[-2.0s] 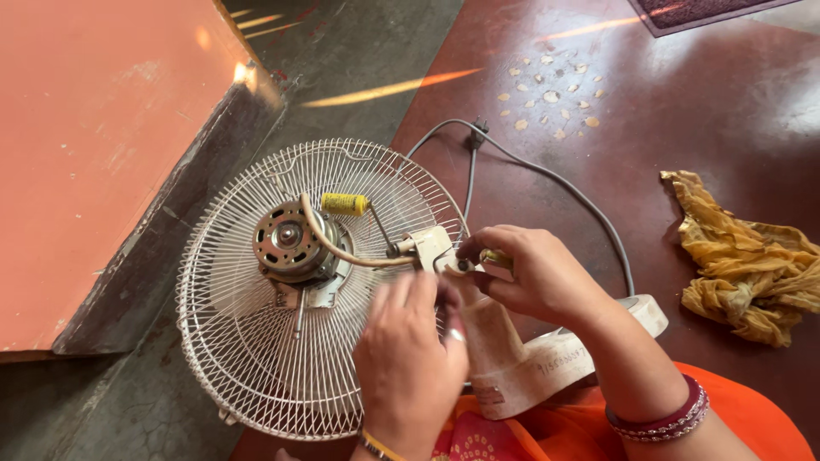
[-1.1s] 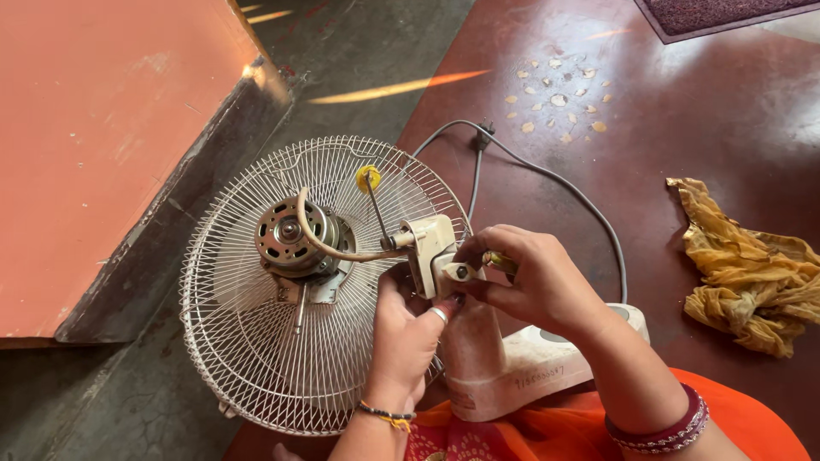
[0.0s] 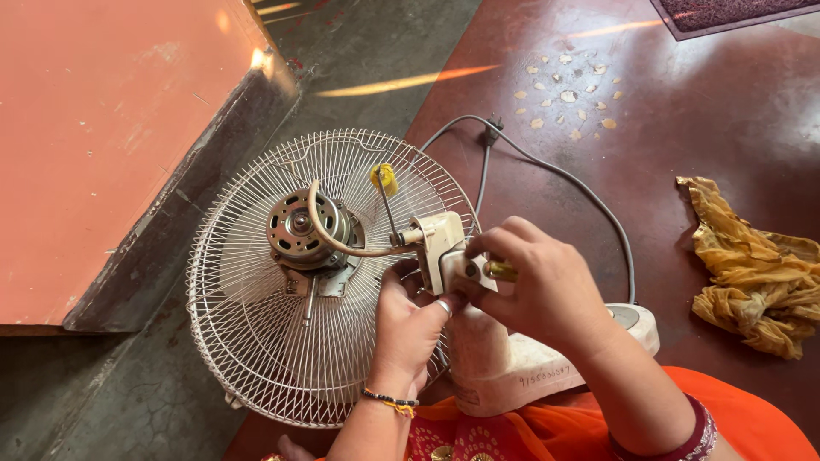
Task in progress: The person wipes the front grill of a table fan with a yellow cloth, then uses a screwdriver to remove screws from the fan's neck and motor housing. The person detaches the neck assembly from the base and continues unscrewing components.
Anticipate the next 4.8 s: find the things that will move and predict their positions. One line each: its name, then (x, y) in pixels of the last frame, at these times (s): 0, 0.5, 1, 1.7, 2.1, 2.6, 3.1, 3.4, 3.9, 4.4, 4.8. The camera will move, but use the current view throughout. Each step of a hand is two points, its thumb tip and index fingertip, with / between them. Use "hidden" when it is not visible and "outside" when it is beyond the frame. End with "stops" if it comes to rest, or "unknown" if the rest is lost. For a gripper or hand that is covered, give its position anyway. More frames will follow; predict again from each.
yellow-green handled screwdriver: (500, 270) (506, 269) (513, 266) (546, 241) (523, 242) (532, 241) (515, 264) (495, 281) (492, 275) (506, 267) (502, 273)
right hand: (467, 291)/(479, 261) (471, 298)/(475, 254) (478, 281)/(491, 247) (510, 252)/(541, 199) (457, 291)/(522, 196) (509, 272)/(532, 204) (468, 282)/(490, 258) (464, 292)/(481, 271) (467, 293)/(483, 262) (467, 287)/(491, 261) (478, 294)/(473, 263)

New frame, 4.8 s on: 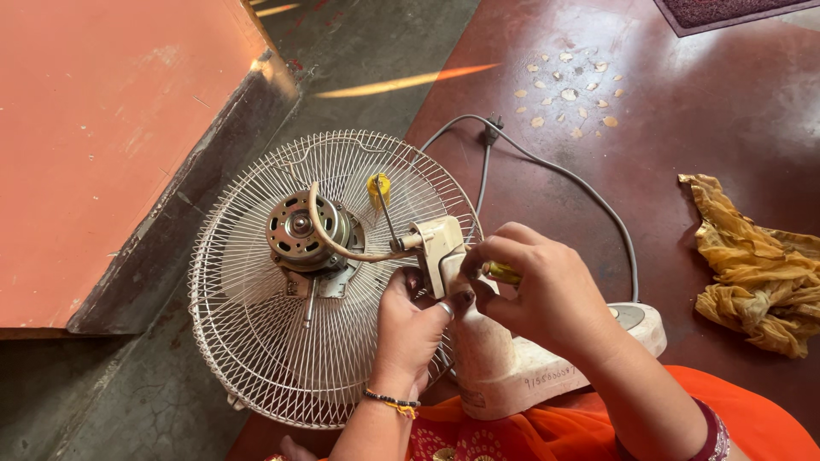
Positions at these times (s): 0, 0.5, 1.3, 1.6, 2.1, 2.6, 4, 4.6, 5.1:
yellow-green handled screwdriver: (501, 271) (504, 268) (503, 270) (499, 272) (499, 276) (498, 275) (577, 237) (584, 212) (498, 281)
small dark metal nut: hidden hidden hidden (472, 276) (473, 276) (473, 276) (566, 257) (560, 260) (560, 260)
right hand: (478, 294)/(472, 262) (467, 284)/(489, 260) (466, 284)/(488, 260) (480, 290)/(478, 255) (479, 293)/(473, 259) (466, 291)/(488, 269) (565, 257)/(575, 241) (557, 223)/(571, 215) (464, 290)/(466, 257)

